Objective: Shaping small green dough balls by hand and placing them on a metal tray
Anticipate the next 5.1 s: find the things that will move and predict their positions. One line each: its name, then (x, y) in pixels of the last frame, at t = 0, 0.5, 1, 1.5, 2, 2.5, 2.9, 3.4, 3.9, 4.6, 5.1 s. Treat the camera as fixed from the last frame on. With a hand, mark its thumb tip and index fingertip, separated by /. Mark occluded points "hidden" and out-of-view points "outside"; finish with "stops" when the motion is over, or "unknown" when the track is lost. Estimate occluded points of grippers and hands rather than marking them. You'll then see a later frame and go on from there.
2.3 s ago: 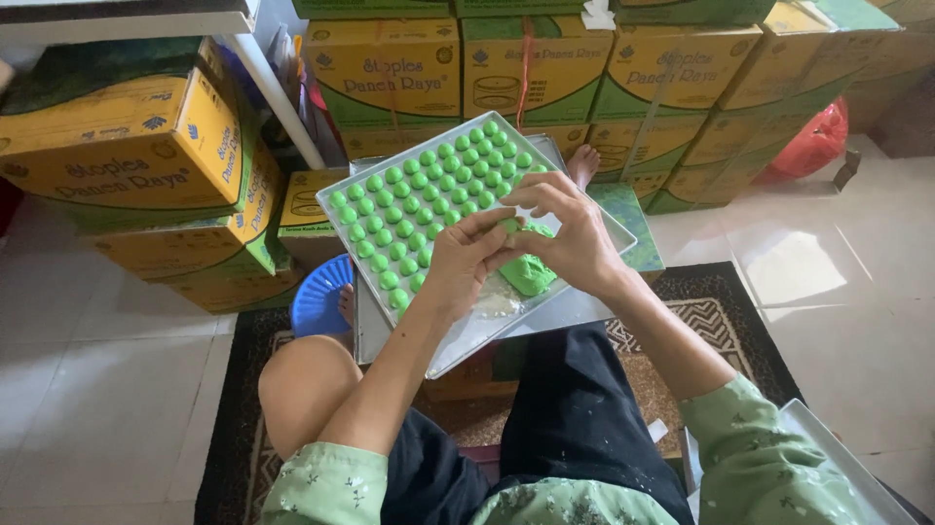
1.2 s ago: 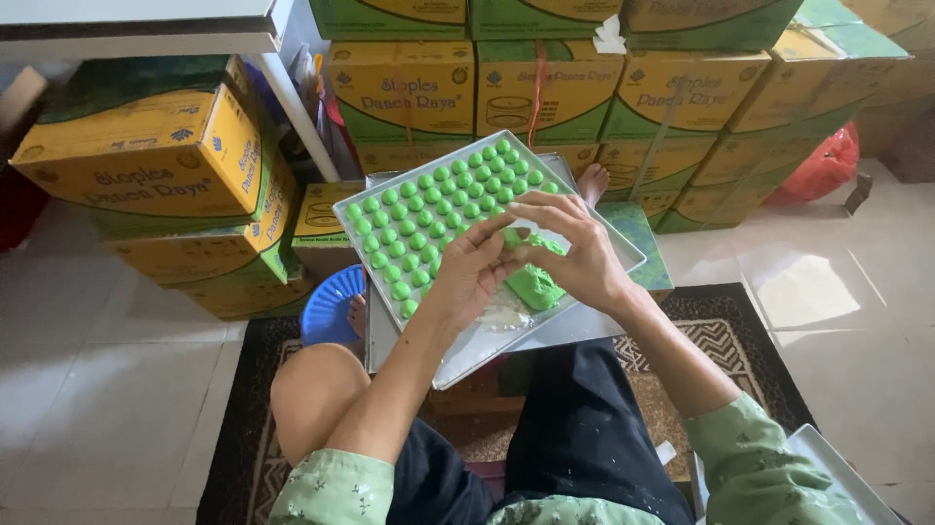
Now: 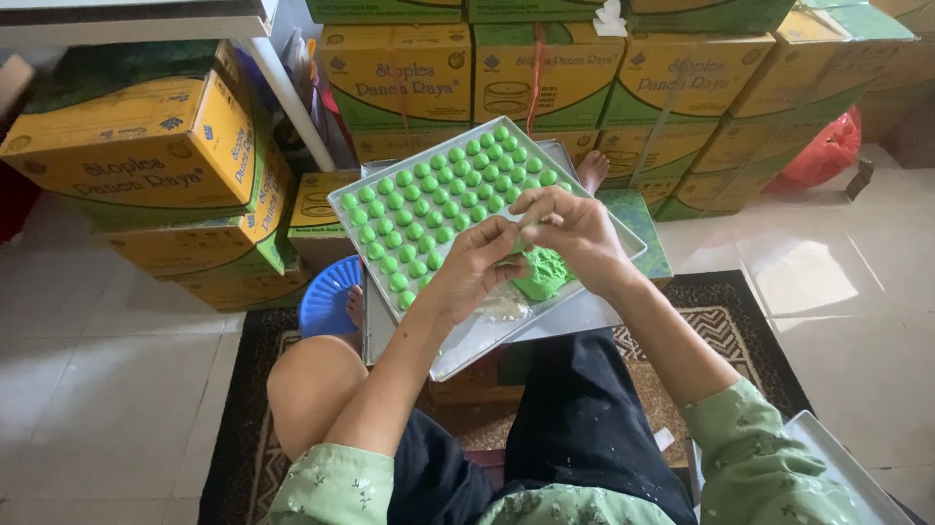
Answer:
small green dough ball: (516, 241) (497, 234) (494, 230) (505, 234) (513, 247) (513, 244) (509, 236) (506, 239) (500, 234) (507, 231) (515, 232)
left hand: (517, 228)/(521, 238) (490, 216)/(499, 213) (484, 214)/(494, 198) (497, 225)/(499, 196) (512, 233)/(506, 205) (512, 233)/(510, 209) (504, 219)/(517, 214) (495, 212)/(511, 221) (496, 225)/(504, 209) (502, 221)/(508, 211) (509, 228)/(512, 216)
right hand: (516, 238)/(518, 228) (541, 252)/(540, 238) (521, 229)/(516, 199) (503, 244)/(504, 225) (515, 239)/(513, 232) (527, 230)/(525, 228) (551, 245)/(551, 234) (546, 245)/(546, 243) (549, 242)/(548, 223) (575, 261)/(571, 256) (580, 244)/(573, 239)

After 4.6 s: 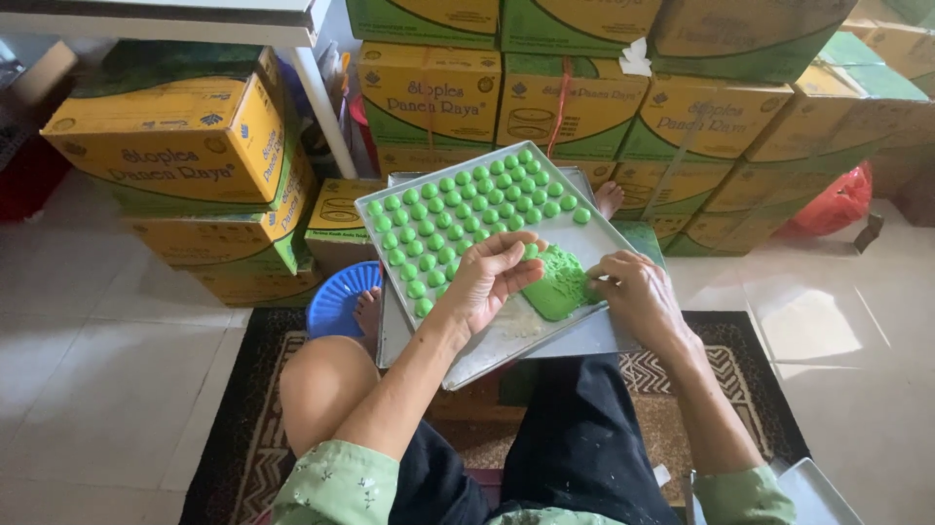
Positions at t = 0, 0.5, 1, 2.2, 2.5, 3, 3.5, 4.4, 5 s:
left hand: (525, 241)/(531, 232) (530, 248)/(534, 237) (530, 243)/(533, 238) (439, 201)/(495, 171) (427, 202)/(499, 179) (437, 205)/(502, 186) (449, 211)/(515, 199) (498, 222)/(541, 246) (434, 209)/(497, 197)
right hand: (591, 286)/(588, 281) (598, 270)/(592, 264) (543, 250)/(541, 239) (498, 324)/(466, 255) (497, 313)/(482, 243) (504, 345)/(461, 276) (498, 317)/(477, 253) (507, 274)/(521, 235) (506, 324)/(467, 262)

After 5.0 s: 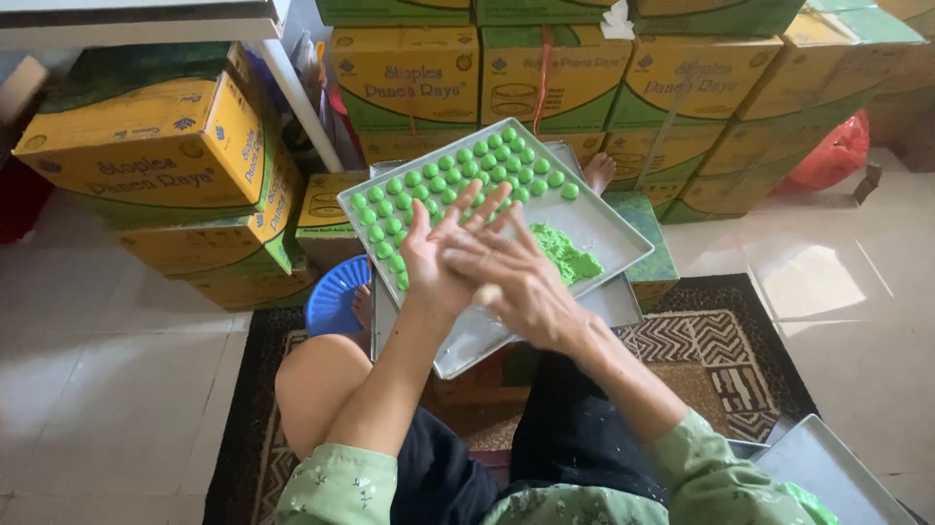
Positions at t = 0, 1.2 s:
left hand: (409, 199)/(473, 181) (459, 198)/(486, 187)
right hand: (483, 312)/(442, 251) (571, 180)/(572, 152)

